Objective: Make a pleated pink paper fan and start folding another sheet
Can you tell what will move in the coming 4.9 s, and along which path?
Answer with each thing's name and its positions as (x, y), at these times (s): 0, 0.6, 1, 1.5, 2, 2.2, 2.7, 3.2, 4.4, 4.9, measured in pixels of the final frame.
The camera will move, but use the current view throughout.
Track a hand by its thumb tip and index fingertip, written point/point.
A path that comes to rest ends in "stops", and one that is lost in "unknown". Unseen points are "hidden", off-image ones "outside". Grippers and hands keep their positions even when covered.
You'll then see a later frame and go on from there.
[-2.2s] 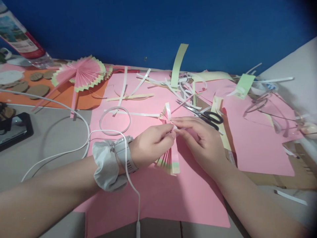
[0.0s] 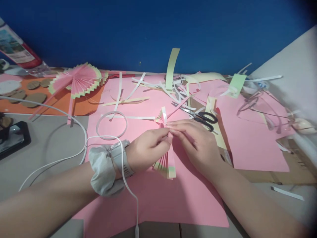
left hand: (173, 138)/(172, 150) (175, 136)/(172, 148) (174, 134)/(172, 148) (176, 135)/(171, 151) (177, 133)/(171, 146) (175, 132)/(170, 146) (173, 134)/(168, 144) (172, 134)/(163, 143) (174, 135)/(166, 145) (174, 136)/(166, 145)

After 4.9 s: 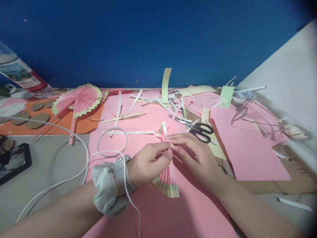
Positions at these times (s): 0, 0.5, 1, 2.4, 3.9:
pleated pink paper with yellow-green edges: (166, 161) (166, 160) (168, 159) (161, 140) (174, 149)
left hand: (173, 152)/(166, 161) (172, 151)/(163, 160) (173, 151)/(164, 161) (161, 134)/(168, 129) (179, 143)/(171, 142)
right hand: (172, 146)/(166, 142) (175, 145)/(166, 142) (178, 143)/(171, 140) (222, 121)/(219, 128) (173, 156)/(175, 141)

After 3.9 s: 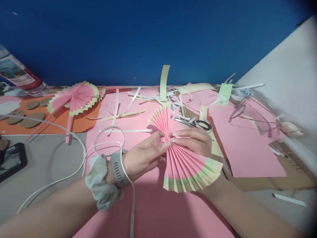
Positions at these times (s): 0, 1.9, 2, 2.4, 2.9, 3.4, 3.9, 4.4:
pleated pink paper with yellow-green edges: (171, 147) (171, 145) (170, 145) (165, 147) (163, 152) (169, 152) (167, 147) (168, 145)
left hand: (176, 140)/(169, 140) (163, 132)/(169, 143) (163, 130)/(167, 136) (159, 126)/(161, 128) (169, 136)/(177, 133) (171, 140)/(175, 132) (172, 144)/(178, 134) (172, 145)/(179, 132)

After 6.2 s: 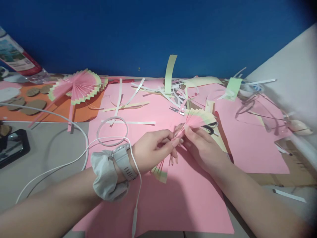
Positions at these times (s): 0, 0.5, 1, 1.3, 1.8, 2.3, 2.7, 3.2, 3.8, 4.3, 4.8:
pleated pink paper with yellow-green edges: (177, 137) (177, 138) (176, 140) (177, 138) (176, 141) (176, 143) (174, 139) (171, 137) stops
left hand: (182, 139)/(177, 148) (186, 142)/(176, 151) (185, 142)/(176, 151) (185, 139)/(177, 150) (186, 143)/(178, 152) (183, 145)/(178, 153) (179, 142)/(181, 150) (175, 135)/(178, 150) (171, 135)/(183, 140) (173, 139)/(183, 147) (171, 142)/(179, 148)
right hand: (183, 126)/(179, 139) (194, 119)/(189, 132) (194, 117)/(189, 126) (200, 114)/(200, 128) (197, 113)/(199, 128) (203, 113)/(196, 129) (203, 117)/(194, 126) (206, 119)/(195, 124) (207, 122)/(195, 126) (206, 121)/(194, 124) (201, 127)/(191, 128)

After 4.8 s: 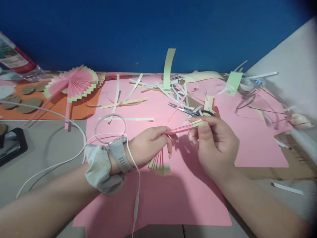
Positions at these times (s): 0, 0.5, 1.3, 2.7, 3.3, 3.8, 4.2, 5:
pleated pink paper with yellow-green edges: (168, 135) (169, 135) (167, 132) (168, 130) (169, 127) (167, 127) (166, 129) (163, 131)
left hand: (170, 138)/(177, 145) (168, 124)/(178, 136) (171, 126)/(175, 138) (167, 123)/(171, 128) (167, 117)/(161, 133) (163, 112)/(157, 129) (162, 113)/(159, 129) (171, 116)/(168, 128)
right hand: (199, 122)/(189, 123) (211, 114)/(198, 118) (198, 124)/(190, 123) (208, 121)/(199, 121) (209, 123)/(201, 120) (193, 132)/(185, 123) (192, 134)/(183, 129) (182, 137)/(175, 130)

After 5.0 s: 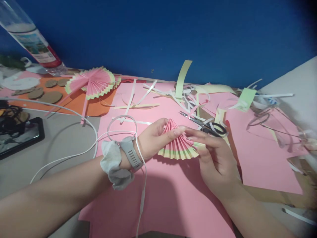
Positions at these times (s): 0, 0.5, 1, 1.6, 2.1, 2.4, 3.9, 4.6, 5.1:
pleated pink paper with yellow-green edges: (177, 138) (183, 137) (179, 129) (203, 129) (205, 124) (204, 125) (194, 130) (188, 137) (187, 136)
left hand: (189, 125)/(182, 135) (195, 143)/(184, 144) (183, 130)/(179, 132) (180, 142)/(182, 128) (179, 140)/(181, 115) (177, 138)/(178, 127) (204, 160)/(193, 141) (184, 130)/(184, 144) (183, 130)/(183, 142)
right hand: (196, 146)/(190, 139) (231, 128)/(219, 132) (217, 130)/(208, 129) (258, 117)/(240, 125) (258, 116)/(243, 123) (257, 116)/(243, 123) (224, 136)/(222, 125) (210, 151)/(206, 140) (206, 150)/(213, 139)

